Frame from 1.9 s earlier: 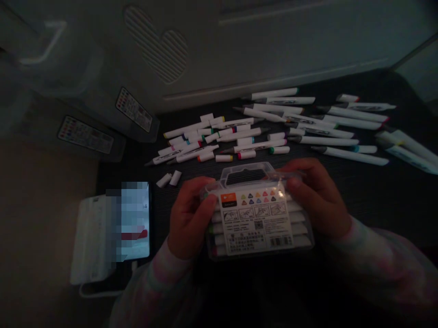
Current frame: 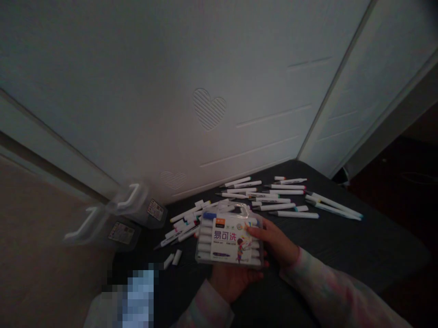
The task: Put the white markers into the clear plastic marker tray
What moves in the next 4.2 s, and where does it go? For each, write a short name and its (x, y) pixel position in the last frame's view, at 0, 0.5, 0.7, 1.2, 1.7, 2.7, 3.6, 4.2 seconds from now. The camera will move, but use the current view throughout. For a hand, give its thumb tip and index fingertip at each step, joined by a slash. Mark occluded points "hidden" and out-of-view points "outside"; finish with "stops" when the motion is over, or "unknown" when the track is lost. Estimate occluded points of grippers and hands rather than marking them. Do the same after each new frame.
clear plastic marker case with label: (230, 239) (246, 229) (248, 233) stops
left hand: (234, 241)/(255, 245) (219, 231)/(241, 224) (223, 238)/(237, 226) (228, 248)/(239, 225) (228, 247)/(238, 222) (227, 246)/(237, 222) (229, 248)/(238, 225) (230, 247)/(238, 226)
right hand: (245, 231)/(236, 225) (258, 217)/(255, 212) (262, 215)/(257, 211) (269, 215)/(261, 211) stops

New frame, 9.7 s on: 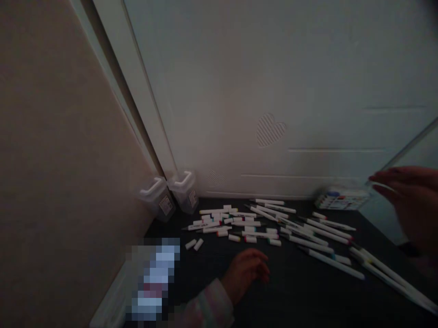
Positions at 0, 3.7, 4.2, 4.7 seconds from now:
left hand: (261, 261)/(266, 263) (243, 264)/(247, 263) stops

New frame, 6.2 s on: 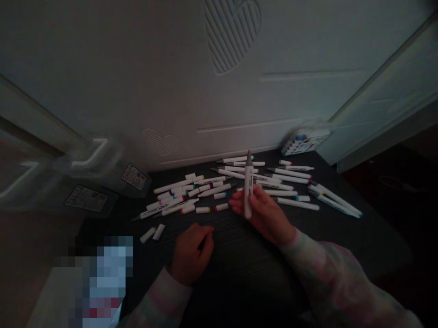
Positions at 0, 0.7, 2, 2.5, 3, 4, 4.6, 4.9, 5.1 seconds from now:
uncapped white marker with pink end: (248, 186) (251, 196) (253, 195) (240, 210) (246, 202) (277, 192) (249, 201) stops
white cap with magenta end: (221, 207) (221, 207) (234, 217) (230, 225) (225, 222) (231, 220) stops
white cap with green end: (247, 203) (247, 203) (247, 203) (247, 203) (250, 205) (258, 210) hidden hidden hidden
left hand: (210, 234)/(216, 232) (211, 230)/(216, 229) (231, 222)/(235, 212) (236, 226)/(233, 219) (232, 224)/(230, 217) (208, 215)/(213, 204) (207, 214)/(211, 206) (208, 211)/(208, 198) (209, 213)/(207, 202)
right hand: (249, 197)/(246, 193) (252, 194)/(246, 195) (239, 204)/(241, 200) (234, 217)/(234, 221) (235, 211)/(234, 210) (256, 220)/(256, 205) (248, 207)/(241, 203) stops

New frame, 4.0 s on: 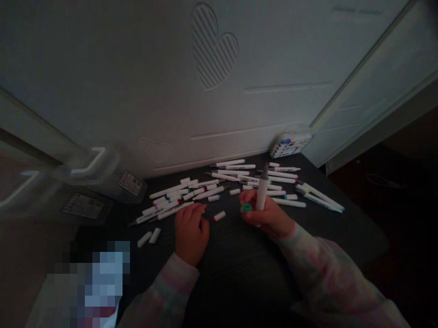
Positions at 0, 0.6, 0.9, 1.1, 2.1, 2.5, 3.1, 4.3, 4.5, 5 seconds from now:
uncapped white marker with pink end: (262, 190) (241, 202) (240, 203) (240, 203) (239, 192) (239, 193) (259, 184) (244, 195) (252, 190) (262, 196)
white cap with light purple end: (235, 191) (235, 191) (235, 191) (235, 191) hidden hidden (251, 186) (240, 199) (238, 201) hidden
left hand: (203, 217)/(207, 207) (202, 216)/(205, 209) (203, 213)/(202, 200) (203, 215)/(201, 204) (210, 215)/(212, 208) (222, 209)/(221, 200) (218, 210)/(221, 200) (215, 209)/(219, 201) (215, 208)/(219, 200) (207, 202)/(210, 199)
right hand: (245, 218)/(245, 204) (240, 208)/(234, 204) (240, 210)/(234, 206) (238, 210)/(234, 205) (237, 195)/(231, 193) (236, 198)/(233, 197) (252, 187)/(245, 185) (238, 200)/(236, 194) (242, 195)/(238, 193) (254, 186)/(235, 188)

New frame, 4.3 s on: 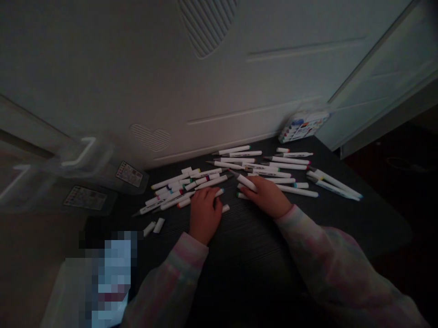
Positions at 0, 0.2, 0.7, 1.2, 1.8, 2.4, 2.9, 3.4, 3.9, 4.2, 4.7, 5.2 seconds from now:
uncapped white marker with pink end: (248, 184) (257, 178) (268, 184) (272, 184) (269, 182) (270, 183) (264, 185) (263, 185) (262, 186) (263, 186) (260, 189) (236, 210)
white cap with orange end: (184, 202) (184, 202) (184, 202) (184, 202) (184, 202) (186, 204) (187, 206) (190, 208) (201, 219) stops
white cap with dark end: (159, 225) (159, 225) (159, 225) (159, 225) (159, 225) (159, 225) (159, 225) (159, 225) (159, 225) (164, 226) (173, 227) (215, 224)
left hand: (217, 199)/(221, 190) (217, 197)/(221, 189) (208, 192)/(212, 189) (213, 194)/(215, 193) (218, 200)/(219, 187) (182, 208)/(181, 203) (189, 208)/(187, 201) (189, 205)/(194, 201) (207, 218)/(203, 209) (185, 214)/(181, 207) (179, 226)/(177, 221) (217, 221)/(222, 224)
right hand: (242, 189)/(240, 183) (246, 183)/(242, 182) (259, 174)/(238, 176) (263, 177)/(244, 174) (263, 177)/(247, 171) (263, 178)/(248, 172) (255, 183)/(242, 177) (254, 184)/(241, 179) (253, 184)/(241, 180) (252, 184)/(240, 180) (250, 187)/(238, 183) (222, 224)/(216, 216)

